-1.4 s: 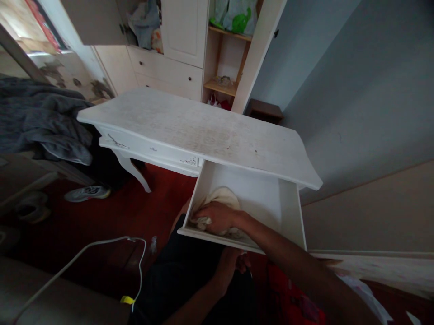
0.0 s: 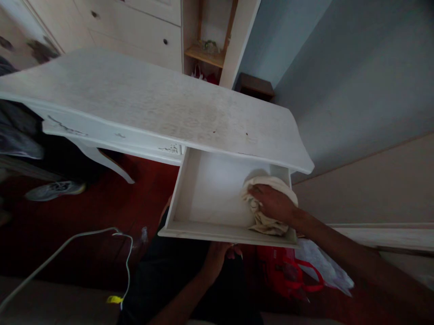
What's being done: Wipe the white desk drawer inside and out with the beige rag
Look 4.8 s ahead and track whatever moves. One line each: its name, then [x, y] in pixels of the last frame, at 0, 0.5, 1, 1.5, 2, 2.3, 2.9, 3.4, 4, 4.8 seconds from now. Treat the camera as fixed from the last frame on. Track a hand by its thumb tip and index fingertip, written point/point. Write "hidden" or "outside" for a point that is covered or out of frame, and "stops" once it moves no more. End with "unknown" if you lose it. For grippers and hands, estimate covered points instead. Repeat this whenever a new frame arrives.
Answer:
beige rag: [270, 204] [259, 198] [254, 198] [220, 198] [217, 203] [215, 206] [228, 212] [227, 205] [206, 207] [247, 208]
right hand: [261, 203]/[249, 192] [251, 177]/[258, 161] [242, 178]/[241, 166] [194, 200]/[181, 185] [191, 223]/[179, 218] [192, 222]/[181, 216] [223, 210]/[214, 203] [223, 214]/[231, 193] [189, 221]/[179, 207] [243, 223]/[231, 222]

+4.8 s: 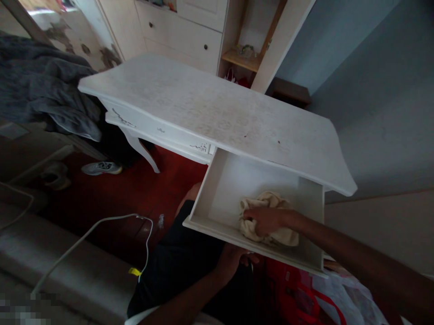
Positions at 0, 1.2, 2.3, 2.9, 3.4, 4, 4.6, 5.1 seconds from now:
beige rag: [269, 218] [278, 206] [237, 198] [258, 206] [261, 209] [277, 224] [269, 222] [204, 171]
right hand: [262, 233]/[248, 228] [277, 185]/[289, 170] [224, 221]/[217, 217] [259, 210]/[276, 186] [242, 199]/[241, 188] [291, 222]/[278, 202] [274, 218]/[268, 200] [211, 171]/[211, 149]

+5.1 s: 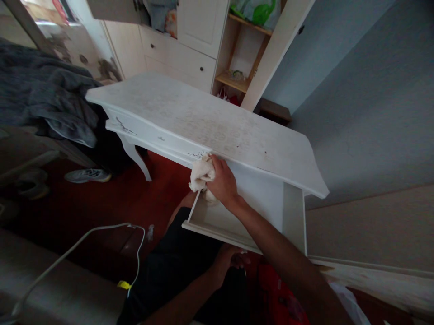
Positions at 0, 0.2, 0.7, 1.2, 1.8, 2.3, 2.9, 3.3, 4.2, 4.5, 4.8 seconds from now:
beige rag: [203, 176] [195, 199] [253, 247] [298, 233] [317, 146] [279, 153] [278, 151] [277, 151] [282, 153] stops
white desk drawer: [249, 208] [252, 209] [250, 210] [243, 207] [244, 211] [245, 211] [247, 206] [248, 198] [250, 180] [250, 177] [250, 175]
left hand: [242, 248]/[247, 253] [243, 245]/[247, 256] [244, 240]/[251, 250] [241, 247]/[245, 255] [239, 245]/[240, 258] [239, 247]/[243, 251] [241, 244]/[250, 252] [247, 226]/[251, 232] [254, 188]/[255, 189] [255, 181]/[257, 181] [256, 181]/[257, 182]
right hand: [209, 177]/[209, 157] [195, 196]/[192, 182] [257, 258]/[237, 242] [324, 244]/[318, 217] [337, 146]/[357, 127] [286, 149]/[281, 142] [287, 153]/[290, 142] [289, 153]/[290, 142] [315, 152]/[313, 157] [315, 152]/[316, 159] [322, 153]/[316, 161]

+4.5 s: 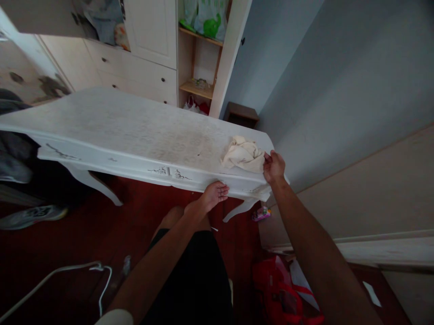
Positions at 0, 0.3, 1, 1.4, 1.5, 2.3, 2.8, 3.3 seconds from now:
beige rag: [243, 154] [243, 154] [243, 154] [258, 150] [253, 158] [201, 144] [195, 157] [167, 178]
left hand: [223, 186]/[225, 186] [224, 187]/[225, 187] [226, 145]/[227, 142] [268, 156]/[267, 130] [256, 164]/[260, 139] [201, 140]/[199, 135] [189, 160]/[184, 148] [158, 188]/[147, 181]
right hand: [271, 150]/[273, 155] [276, 149]/[273, 157] [268, 152]/[269, 150] [270, 151]/[270, 148] [269, 151]/[270, 148] [261, 154]/[264, 154] [254, 156]/[256, 156] [252, 157]/[253, 157]

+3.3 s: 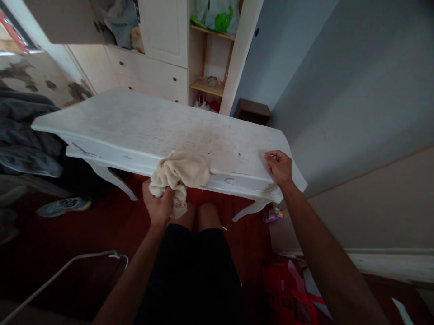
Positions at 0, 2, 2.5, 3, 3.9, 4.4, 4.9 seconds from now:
beige rag: [178, 176] [183, 176] [228, 190] [218, 175] [199, 145] stops
white desk drawer: [228, 181] [228, 181] [228, 181] [228, 181] [228, 181] [229, 184] [232, 198]
left hand: [170, 185]/[159, 178] [182, 174]/[172, 166] [235, 191]/[219, 186] unknown
right hand: [265, 156]/[266, 156] [272, 153]/[274, 152] [273, 154]/[274, 153] [272, 153]/[274, 153] [241, 190]/[228, 195] [233, 179]/[227, 185] [231, 212]/[222, 218]

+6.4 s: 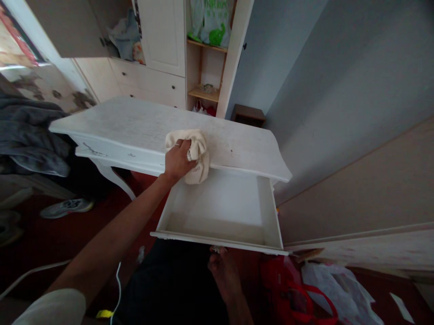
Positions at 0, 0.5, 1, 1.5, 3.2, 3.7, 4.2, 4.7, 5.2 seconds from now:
beige rag: [191, 153] [201, 181] [200, 180] [226, 180] [193, 210] [194, 186] [196, 180] [193, 203] [201, 184]
left hand: [195, 158]/[191, 144] [197, 187]/[200, 179] [208, 183]/[201, 168] [236, 186]/[233, 175] [193, 224]/[204, 223] [198, 189]/[201, 188] [199, 182]/[204, 173] [199, 200]/[194, 190] [194, 171]/[191, 169]
right hand: [221, 248]/[216, 247] [218, 249]/[213, 249] [216, 247]/[210, 249] [215, 247]/[211, 251] [216, 246]/[208, 255] [217, 247]/[208, 256] [216, 248]/[209, 257] [216, 246]/[209, 250] [217, 245]/[210, 247]

